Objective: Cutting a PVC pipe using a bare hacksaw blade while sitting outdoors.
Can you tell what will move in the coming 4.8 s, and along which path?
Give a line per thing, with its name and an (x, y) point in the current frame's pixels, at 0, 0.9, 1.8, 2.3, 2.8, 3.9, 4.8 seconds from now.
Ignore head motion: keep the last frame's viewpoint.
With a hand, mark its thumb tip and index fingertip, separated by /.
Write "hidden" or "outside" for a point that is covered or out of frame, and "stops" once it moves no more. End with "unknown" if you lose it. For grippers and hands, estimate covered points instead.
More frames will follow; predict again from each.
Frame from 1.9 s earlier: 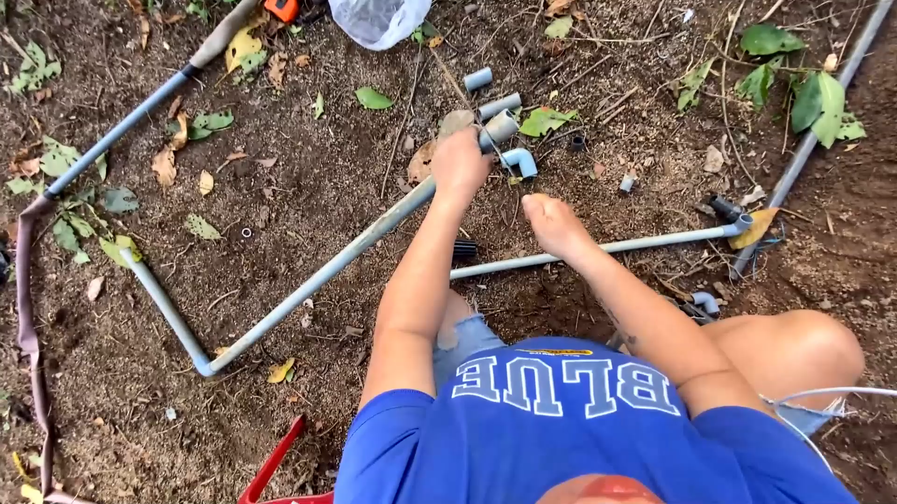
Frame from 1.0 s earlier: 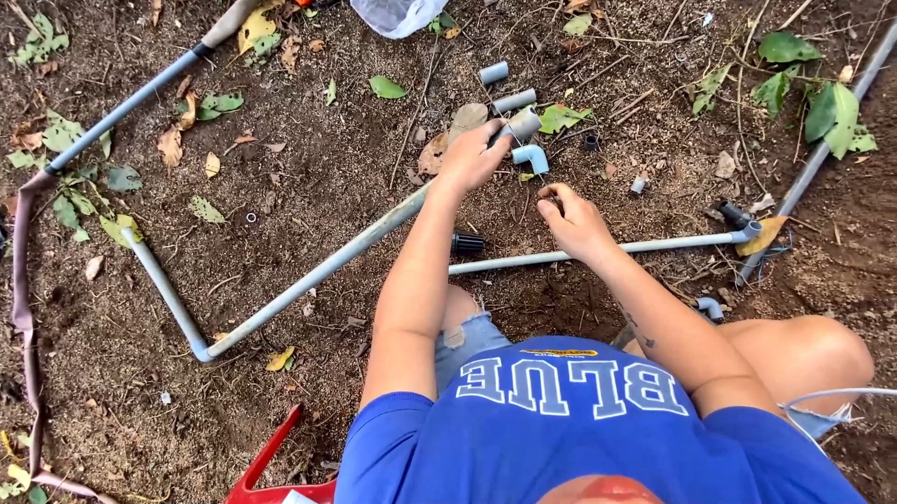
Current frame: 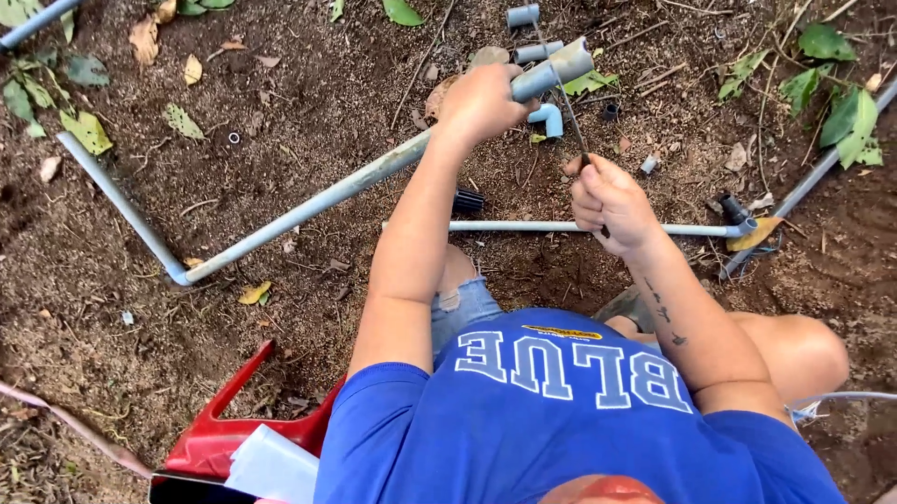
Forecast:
hacksaw blade: (558, 81) (552, 56) (560, 44) (543, 35) (555, 25) (540, 29) (565, 12)
left hand: (535, 108)/(527, 104) (512, 79)/(510, 58) (525, 77)/(518, 65) (499, 76)/(510, 64) (526, 99)/(527, 70) (520, 91)/(518, 75) (542, 110)/(540, 85)
right hand: (584, 169)/(568, 174) (580, 127)/(566, 148) (580, 125)/(572, 155) (581, 136)/(572, 170) (588, 119)/(570, 141) (591, 122)/(572, 139) (589, 100)/(574, 126)

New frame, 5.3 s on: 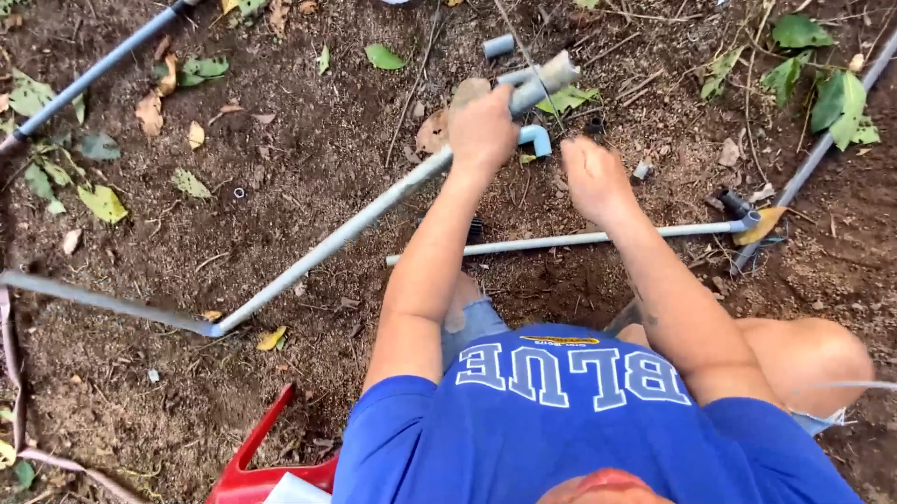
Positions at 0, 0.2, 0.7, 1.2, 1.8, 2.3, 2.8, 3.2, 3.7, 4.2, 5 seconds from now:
hacksaw blade: (530, 63) (553, 125) (598, 87) (547, 96) (544, 119) (541, 127) (552, 116) (532, 115) (535, 119) (548, 95) (525, 108)
left hand: (503, 115)/(513, 98) (490, 110)/(491, 102) (536, 102)/(503, 84) (538, 100)/(519, 78) (512, 112)/(513, 85) (502, 108)/(506, 99) (517, 124)/(528, 119) (499, 113)/(508, 84) (497, 111)/(501, 99) (537, 143)/(536, 125) (508, 124)/(505, 112)
right hand: (567, 140)/(564, 179) (594, 197)/(591, 221) (606, 170)/(600, 168) (580, 159)/(564, 169) (585, 202)/(582, 220) (579, 201)/(571, 222) (585, 177)/(579, 203) (573, 199)/(572, 222) (582, 200)/(580, 225) (574, 162)/(564, 189) (574, 194)/(565, 218)

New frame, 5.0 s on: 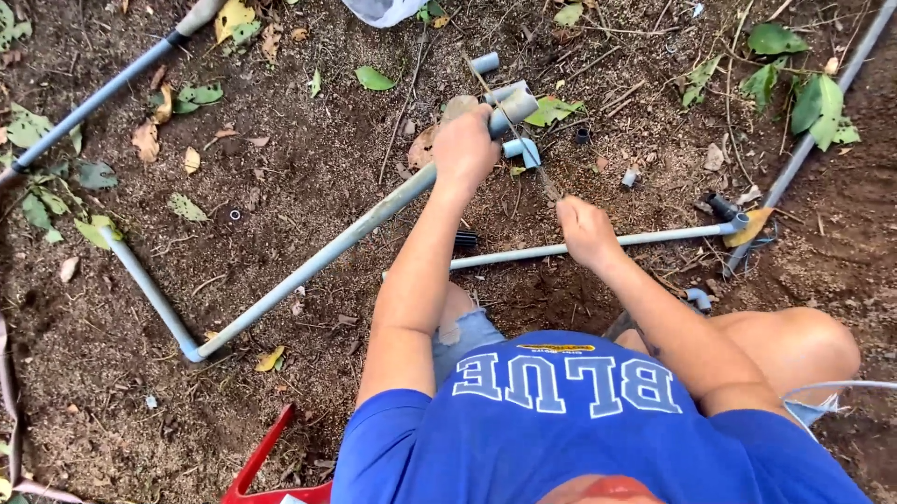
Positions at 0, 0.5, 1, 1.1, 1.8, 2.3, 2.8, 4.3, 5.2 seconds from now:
hacksaw blade: (510, 125) (529, 127) (510, 123) (520, 130) (515, 121) (515, 133) (526, 118) (507, 118) (514, 131)
left hand: (495, 140)/(492, 128) (509, 156)/(513, 144) (479, 130)/(489, 120) (482, 129)/(494, 124) (490, 135)/(499, 123) (490, 133)/(489, 113) (508, 146)/(512, 124) (496, 146)/(495, 124) (494, 133)/(489, 114)
right hand: (562, 205)/(556, 229) (553, 180)/(551, 209) (549, 202)/(549, 226) (562, 190)/(560, 220) (550, 182)/(551, 216) (553, 195)/(551, 223) (552, 170)/(550, 198) (542, 182)/(547, 216) (552, 203)/(546, 225)

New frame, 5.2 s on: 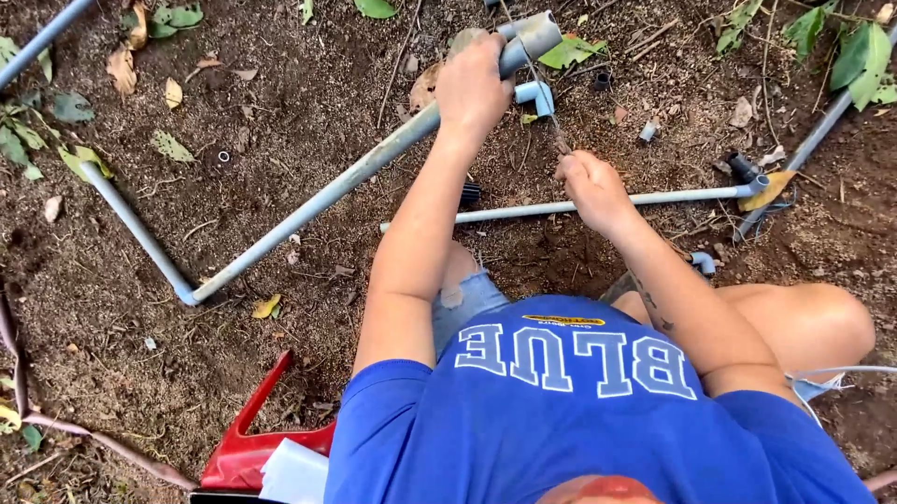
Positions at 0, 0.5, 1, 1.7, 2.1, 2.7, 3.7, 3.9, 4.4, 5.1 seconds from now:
long gray L-shaped PVC pipe: (350, 178) (350, 179) (352, 198) (355, 185) (354, 184) (376, 193) (360, 184) (370, 194) (370, 190) (358, 184)
hacksaw blade: (533, 73) (576, 89) (570, 110) (558, 96) (568, 102) (574, 71) (554, 89) (562, 61) (560, 64) (535, 63)
left hand: (509, 75)/(505, 51) (539, 66)/(516, 31) (541, 114)/(525, 112) (542, 82)/(529, 65) (517, 79)/(519, 59) (553, 88)/(555, 78) (516, 73)/(525, 53) (539, 91)/(548, 74) (544, 82)/(546, 73) (522, 61)/(520, 57)
right hand: (567, 158)/(558, 181) (601, 173)/(591, 195) (593, 173)/(581, 192) (585, 164)/(571, 185) (604, 180)/(594, 203) (591, 127)/(587, 161) (583, 168)/(583, 195) (580, 125)/(582, 156) (583, 129)/(581, 165) (566, 174)/(576, 201)

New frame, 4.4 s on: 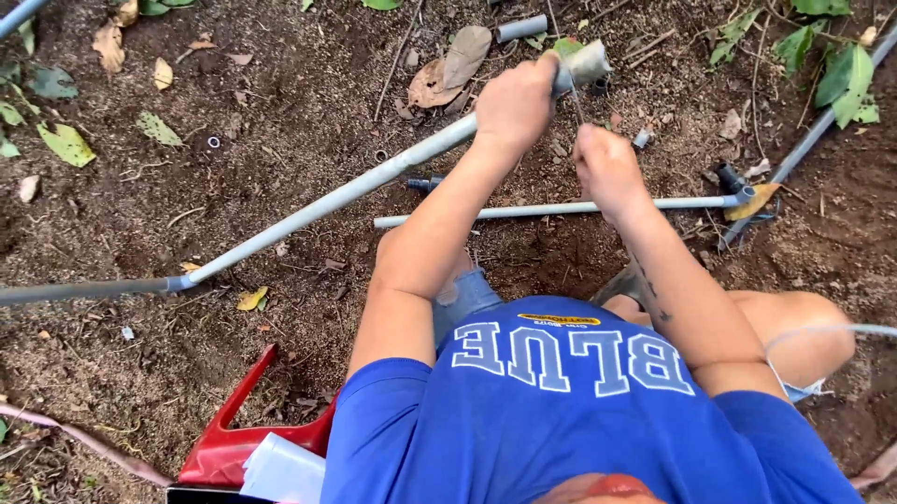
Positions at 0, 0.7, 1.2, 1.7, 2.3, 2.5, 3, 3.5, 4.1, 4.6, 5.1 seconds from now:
long gray L-shaped PVC pipe: (367, 182) (355, 175) (365, 178) (362, 182) (355, 181) (354, 178) (348, 176) (348, 175) (353, 176) (339, 179) (340, 183)
hacksaw blade: (566, 63) (540, 62) (560, 38) (561, 44) (532, 42) (534, 40) (533, 53) (530, 44) (525, 17) (511, 44) (508, 28)
left hand: (548, 81)/(550, 72) (527, 59)/(525, 54) (544, 78)/(550, 70) (545, 89)/(549, 69) (526, 89)/(530, 66) (526, 86)/(527, 68) (518, 82)/(521, 57) (521, 87)/(520, 65) (524, 91)/(527, 71) (506, 86)/(502, 71) (508, 93)/(508, 73)
right hand: (586, 130)/(583, 165) (566, 174)/(575, 202) (589, 135)/(585, 167) (588, 123)/(578, 167) (585, 148)/(568, 160) (576, 149)/(560, 159) (582, 158)/(563, 167) (572, 138)/(554, 161) (563, 128)/(547, 148) (560, 158)/(545, 165) (556, 135)/(541, 148)

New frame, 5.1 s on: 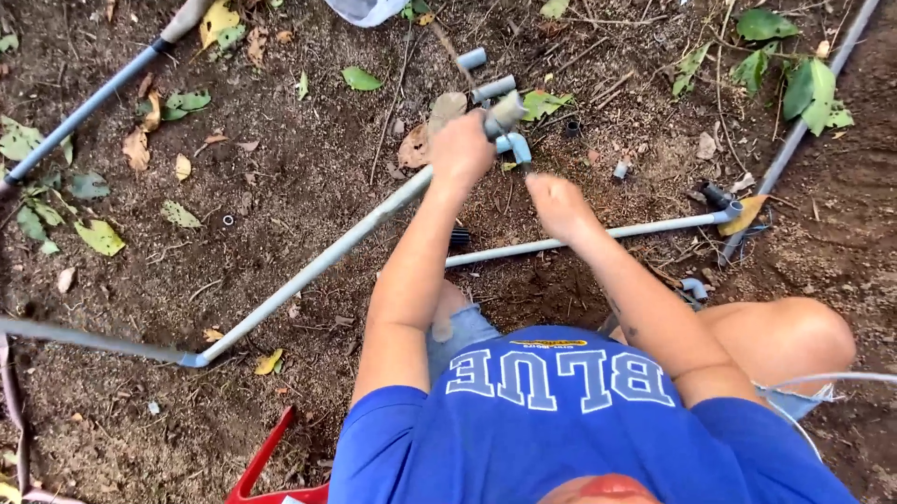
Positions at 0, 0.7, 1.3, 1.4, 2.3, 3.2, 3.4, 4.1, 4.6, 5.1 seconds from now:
long gray L-shaped PVC pipe: (345, 242) (343, 237) (352, 247) (356, 245) (337, 240) (341, 241) (340, 241) (345, 245) (348, 266) (349, 243)
hacksaw blade: (476, 92) (475, 95) (481, 75) (492, 87) (474, 96) (479, 94) (478, 92) (519, 141) (545, 151) (559, 136)
left hand: (490, 145)/(488, 127) (483, 144)/(478, 127) (498, 152)/(500, 140) (504, 151)/(506, 135) (480, 136)/(480, 119) (489, 133)/(483, 118) (499, 124)/(484, 120) (509, 139)/(495, 135) (536, 182)/(530, 177) (498, 131)/(497, 124)
right hand: (533, 177)/(524, 191) (527, 180)/(525, 194) (529, 167)/(523, 185) (529, 157)/(523, 180) (529, 180)/(520, 204) (537, 178)/(535, 207) (524, 175)/(526, 202) (535, 198)/(549, 213) (564, 225)/(573, 231) (575, 194)/(561, 210)

